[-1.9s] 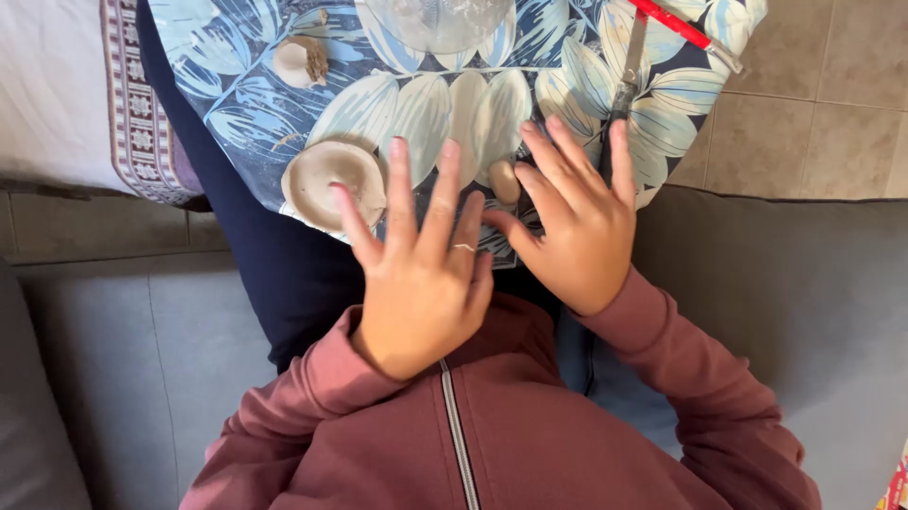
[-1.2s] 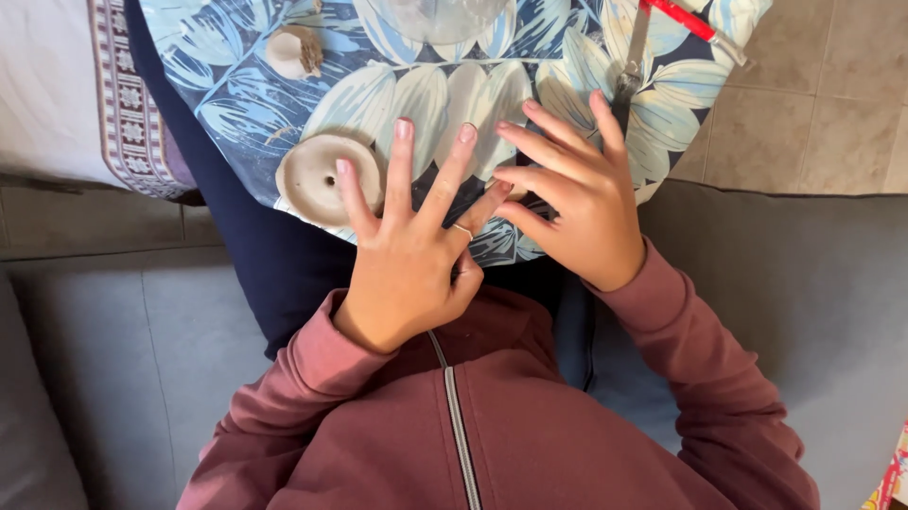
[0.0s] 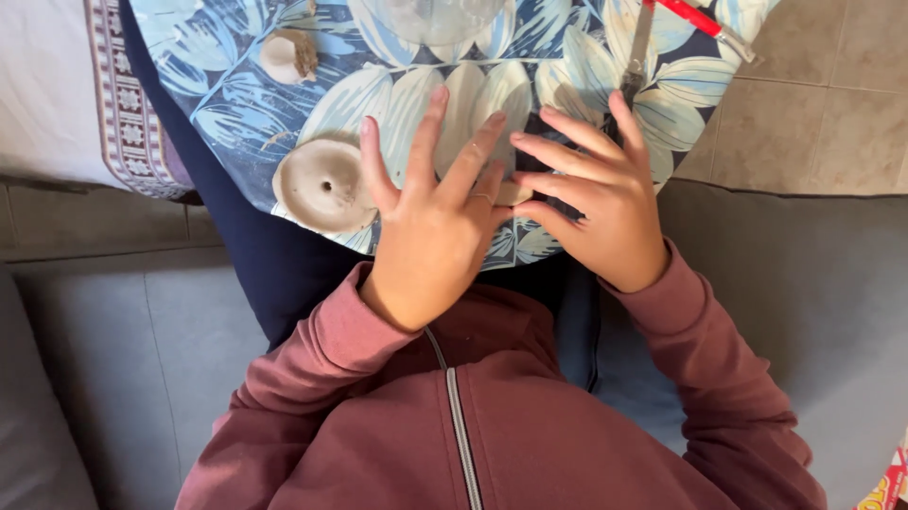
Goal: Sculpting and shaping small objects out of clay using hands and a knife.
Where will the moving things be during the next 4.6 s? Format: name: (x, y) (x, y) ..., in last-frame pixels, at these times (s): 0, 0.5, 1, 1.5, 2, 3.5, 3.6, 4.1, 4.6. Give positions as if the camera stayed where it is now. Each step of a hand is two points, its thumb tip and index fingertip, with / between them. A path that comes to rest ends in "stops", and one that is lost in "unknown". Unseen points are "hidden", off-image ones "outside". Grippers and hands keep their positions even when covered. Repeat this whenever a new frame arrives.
small oval piece of clay: (511, 194) (510, 197) (506, 200) (503, 202) (499, 217) (507, 219) (505, 215) (510, 212) (515, 211)
left hand: (510, 200)/(500, 149) (499, 229)/(476, 140) (489, 269)/(514, 182) (472, 295)/(536, 196) (466, 290)/(531, 205) (479, 301)/(553, 195) (474, 295)/(552, 189) (486, 301)/(537, 213) (515, 286)/(541, 206)
right hand: (512, 202)/(518, 188) (524, 270)/(503, 192) (524, 262)/(502, 205) (603, 199)/(592, 149) (535, 267)/(506, 207) (552, 249)/(526, 194) (548, 247)/(524, 191) (555, 237)/(536, 183) (559, 230)/(542, 181)

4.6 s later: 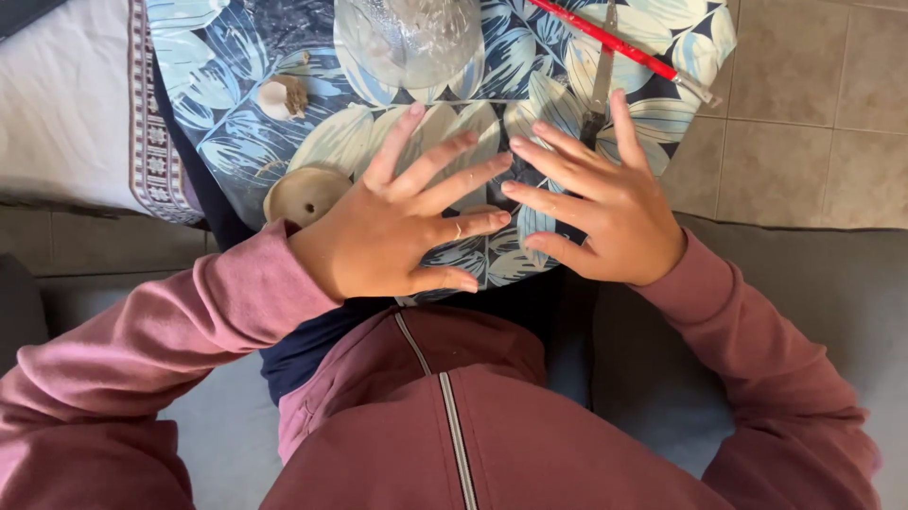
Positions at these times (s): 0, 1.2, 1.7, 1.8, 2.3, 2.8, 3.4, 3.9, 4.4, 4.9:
left hand: (479, 286)/(506, 213) (492, 253)/(485, 203) (486, 243)/(487, 210) (489, 244)/(487, 210) (494, 249)/(484, 199) (468, 256)/(475, 224) (424, 284)/(467, 237) (446, 262)/(468, 223) (465, 258)/(474, 186) (494, 280)/(489, 206)
right hand: (526, 237)/(507, 190) (498, 241)/(499, 218) (497, 244)/(496, 221) (494, 244)/(494, 219) (510, 246)/(513, 220) (500, 242)/(494, 217) (473, 238)/(472, 217) (476, 234)/(475, 187) (494, 270)/(480, 221) (516, 274)/(491, 237)

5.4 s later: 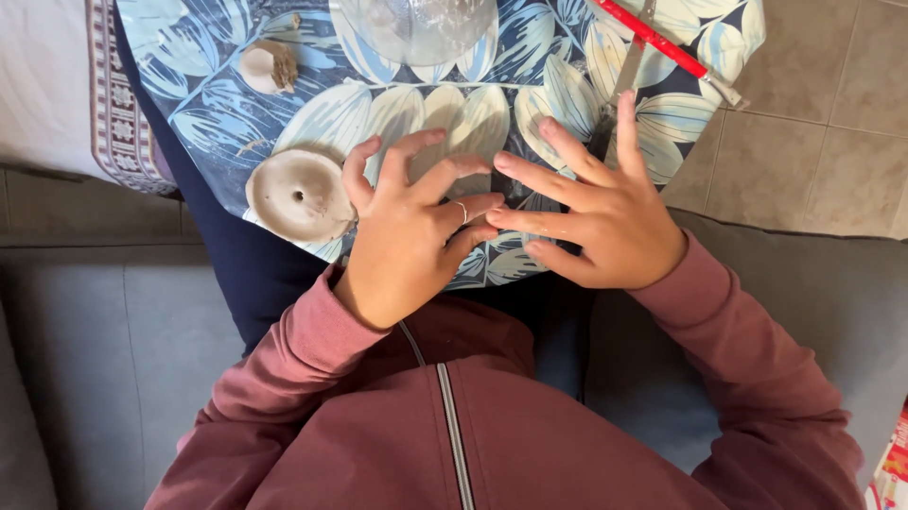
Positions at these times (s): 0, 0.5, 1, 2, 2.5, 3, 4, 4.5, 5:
left hand: (493, 226)/(498, 198) (483, 238)/(483, 177) (479, 239)/(477, 186) (498, 240)/(478, 137) (497, 250)/(497, 172) (487, 240)/(470, 165) (498, 253)/(475, 141) (496, 263)/(493, 158) (497, 251)/(487, 157)
right hand: (528, 238)/(495, 212) (488, 272)/(472, 213) (552, 249)/(518, 220) (502, 258)/(479, 211) (544, 236)/(501, 214) (500, 252)/(479, 208) (500, 270)/(471, 218) (536, 259)/(500, 213) (542, 241)/(504, 218)

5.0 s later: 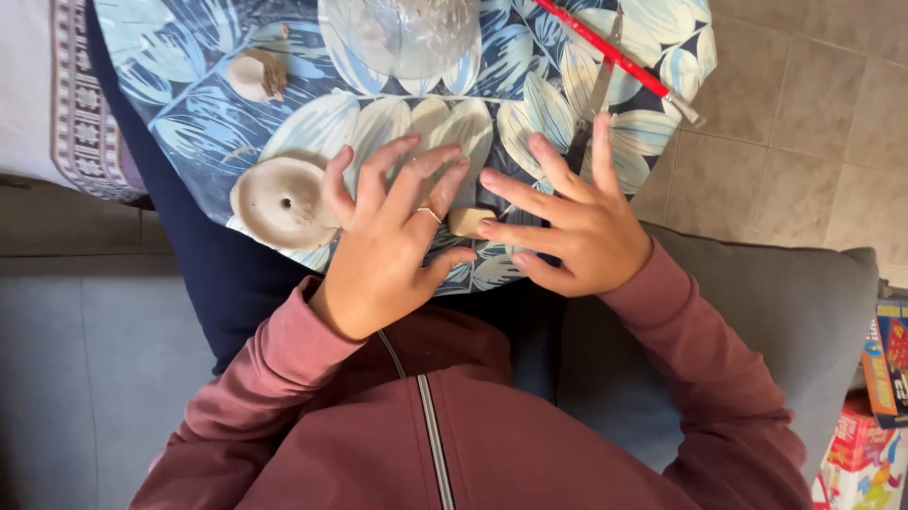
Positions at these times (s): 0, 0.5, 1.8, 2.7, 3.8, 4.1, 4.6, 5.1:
left hand: (474, 256)/(468, 164) (482, 267)/(458, 164) (502, 300)/(475, 172) (450, 305)/(461, 215) (448, 311)/(472, 215) (459, 304)/(495, 225) (433, 293)/(452, 219) (456, 310)/(492, 227)
right hand: (517, 247)/(481, 225) (482, 264)/(457, 223) (514, 250)/(469, 222) (553, 223)/(517, 180) (537, 227)/(507, 185) stops

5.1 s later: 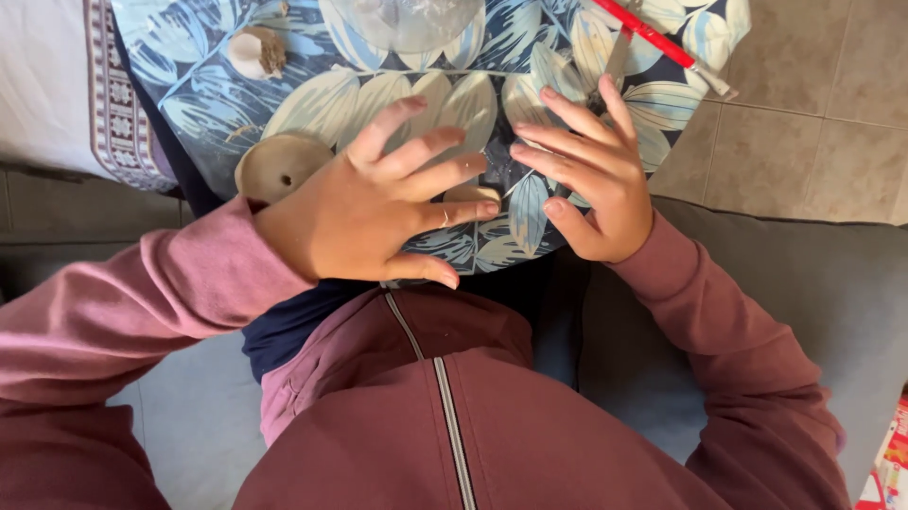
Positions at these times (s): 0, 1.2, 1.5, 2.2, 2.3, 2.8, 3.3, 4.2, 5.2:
left hand: (460, 282)/(496, 198) (435, 275)/(440, 190) (453, 275)/(449, 185) (433, 234)/(437, 176) (429, 231)/(436, 176) (426, 244)/(423, 175) (439, 253)/(426, 172) (445, 256)/(429, 173) (443, 258)/(430, 178)
right hand: (539, 201)/(511, 157) (520, 236)/(483, 219) (487, 257)/(460, 205) (482, 266)/(449, 202) (478, 254)/(449, 196) (526, 240)/(496, 211) (498, 227)/(471, 196) (502, 240)/(481, 197) (511, 251)/(475, 196)

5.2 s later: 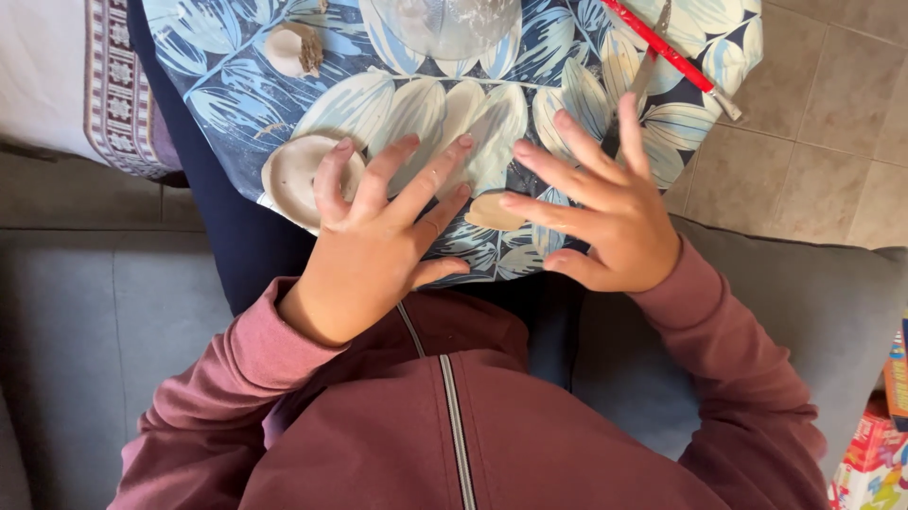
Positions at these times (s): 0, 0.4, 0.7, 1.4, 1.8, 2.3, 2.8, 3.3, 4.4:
left hand: (465, 260)/(459, 179) (464, 259)/(461, 180) (463, 262)/(465, 179) (466, 259)/(463, 177) (467, 261)/(462, 178) (466, 263)/(461, 180) (464, 260)/(459, 179) (468, 258)/(496, 173) (481, 256)/(494, 171)
right hand: (536, 258)/(502, 200) (519, 267)/(495, 218) (548, 265)/(521, 223) (538, 235)/(510, 207) (540, 239)/(518, 201) (550, 227)/(522, 198) (493, 248)/(468, 194) (525, 254)/(497, 201) (510, 272)/(485, 216)

